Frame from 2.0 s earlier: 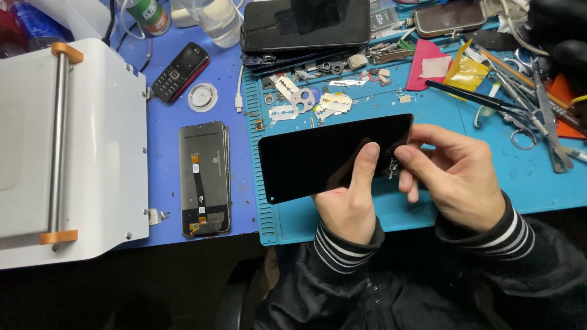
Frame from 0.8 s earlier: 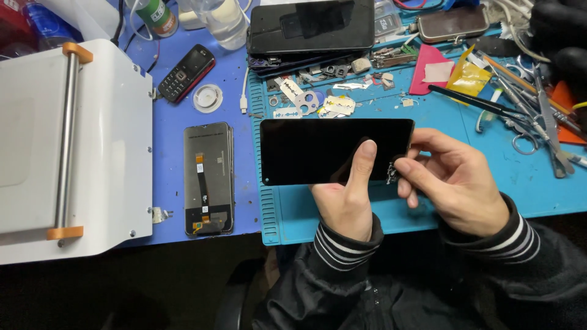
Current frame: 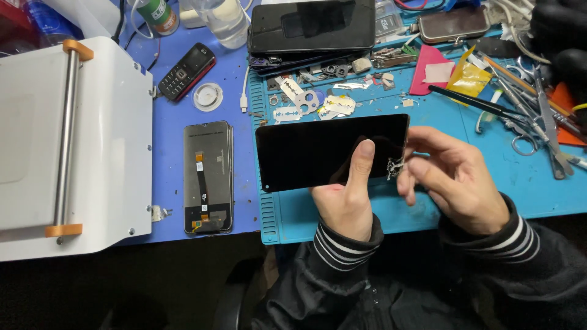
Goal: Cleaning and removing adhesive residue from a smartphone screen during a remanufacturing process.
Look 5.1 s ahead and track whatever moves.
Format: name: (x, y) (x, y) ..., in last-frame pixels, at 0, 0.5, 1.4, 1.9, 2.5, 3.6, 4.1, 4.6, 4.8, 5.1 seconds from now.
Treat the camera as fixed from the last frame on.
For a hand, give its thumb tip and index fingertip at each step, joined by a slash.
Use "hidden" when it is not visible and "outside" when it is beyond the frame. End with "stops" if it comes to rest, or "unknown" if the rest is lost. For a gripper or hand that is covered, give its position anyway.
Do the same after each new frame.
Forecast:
black smartphone screen: (332, 152) (335, 155) (342, 160) (342, 154) (338, 157) (339, 157) (328, 154) (328, 155) (334, 161) (327, 155)
left hand: (367, 144)/(353, 133) (368, 145)/(339, 128) (383, 159)/(365, 207) (380, 148)/(364, 135) (375, 149)/(356, 135) (373, 149)/(352, 130) (360, 144)/(341, 132) (360, 145)/(334, 127) (371, 152)/(354, 137) (358, 143)/(341, 134)
right hand: (412, 164)/(398, 137) (393, 177)/(386, 138) (392, 161)/(391, 150) (397, 156)/(393, 138) (394, 158)/(412, 134) (391, 167)/(412, 137) (402, 161)/(404, 139) (397, 167)/(394, 178) (381, 172)/(402, 182) (393, 167)/(380, 173)

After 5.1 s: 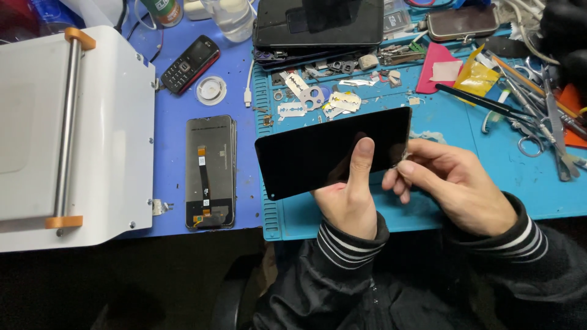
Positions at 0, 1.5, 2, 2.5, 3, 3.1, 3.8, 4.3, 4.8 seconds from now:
right hand: (400, 166)/(386, 171) (390, 168)/(391, 183) (390, 167)/(408, 168) (420, 143)/(398, 166) (418, 161)/(397, 151) (416, 146)/(401, 164) (397, 162)/(394, 163) stops

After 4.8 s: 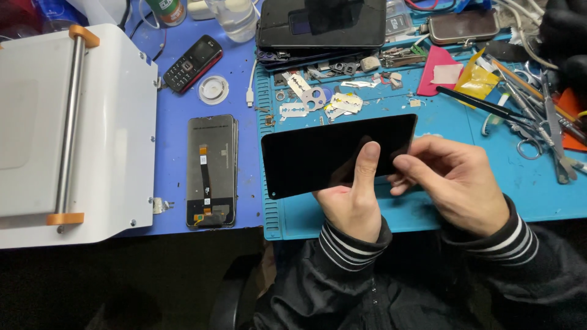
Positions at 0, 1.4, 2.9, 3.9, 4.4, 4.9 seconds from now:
right hand: (399, 162)/(398, 163) (398, 176)/(390, 159) (391, 173)/(386, 163) (385, 173)/(402, 175) (391, 171)/(398, 166) (395, 173)/(401, 177)

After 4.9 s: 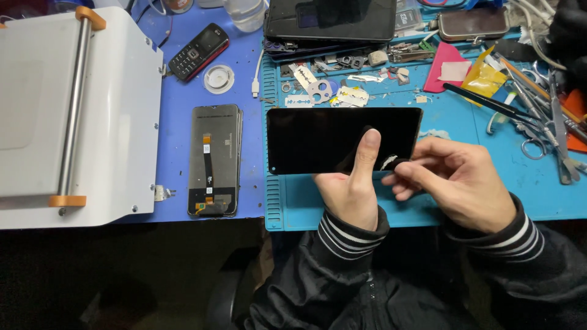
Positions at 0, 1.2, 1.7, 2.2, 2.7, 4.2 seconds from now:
black smartphone screen: (343, 140) (333, 140) (338, 139) (339, 138) (349, 137) (362, 188)
left hand: (372, 132)/(352, 117) (364, 130)/(333, 112) (370, 129)/(349, 115) (372, 128)/(361, 123) (383, 135)/(376, 114) (357, 213)/(338, 169)
right hand: (401, 169)/(407, 173) (434, 133)/(431, 125) (415, 158)/(428, 106) (432, 158)/(427, 149) (431, 137)/(433, 119) (441, 136)/(444, 119)

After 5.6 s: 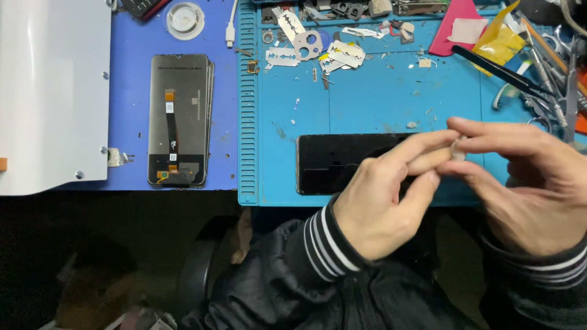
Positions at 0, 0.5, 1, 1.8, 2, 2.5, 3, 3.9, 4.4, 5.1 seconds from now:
black smartphone screen: (365, 164) (365, 164) (372, 156) (372, 159) (372, 162) (366, 155) (362, 154) stops
clump of translucent adhesive residue: (458, 151) (485, 185) hidden hidden hidden (464, 129) (424, 131) (416, 116) stops
left hand: (431, 178)/(455, 131) (429, 212)/(436, 185) (406, 190)/(394, 121) (411, 201)/(385, 122) (404, 199)/(387, 128) (402, 189)/(385, 127) (424, 188)/(403, 114) (422, 186)/(396, 123) (420, 188)/(397, 122) (426, 182)/(395, 122)
right hand: (447, 164)/(468, 143) (495, 209)/(506, 191) (452, 164)/(450, 149) (452, 140)/(449, 128) (422, 125)/(407, 117) (470, 136)/(475, 124) (430, 143)/(441, 119) (435, 158)/(421, 128) (434, 167)/(430, 145) (430, 175)/(423, 135)

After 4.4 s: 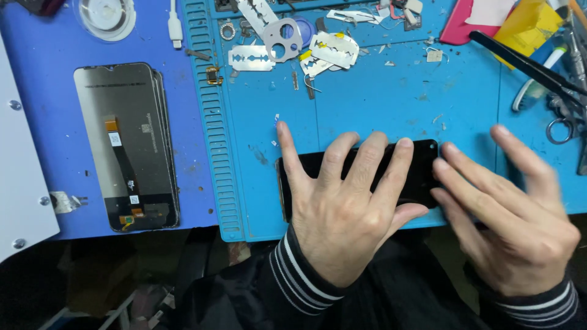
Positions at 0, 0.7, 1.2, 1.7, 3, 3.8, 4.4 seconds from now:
clump of translucent adhesive residue: (432, 146) (433, 149) (433, 147) (422, 146) (418, 150) (463, 160) (489, 165)
left hand: (425, 212)/(404, 142) (435, 212)/(403, 143) (429, 216)/(404, 144) (440, 211)/(403, 144) (436, 213)/(397, 163) (433, 216)/(395, 158) (396, 221)/(391, 152)
right hand: (443, 184)/(441, 160) (441, 206)/(433, 147) (457, 203)/(439, 151) (443, 195)/(425, 145) (445, 201)/(424, 153) (453, 174)/(464, 162) (480, 173)/(492, 151)

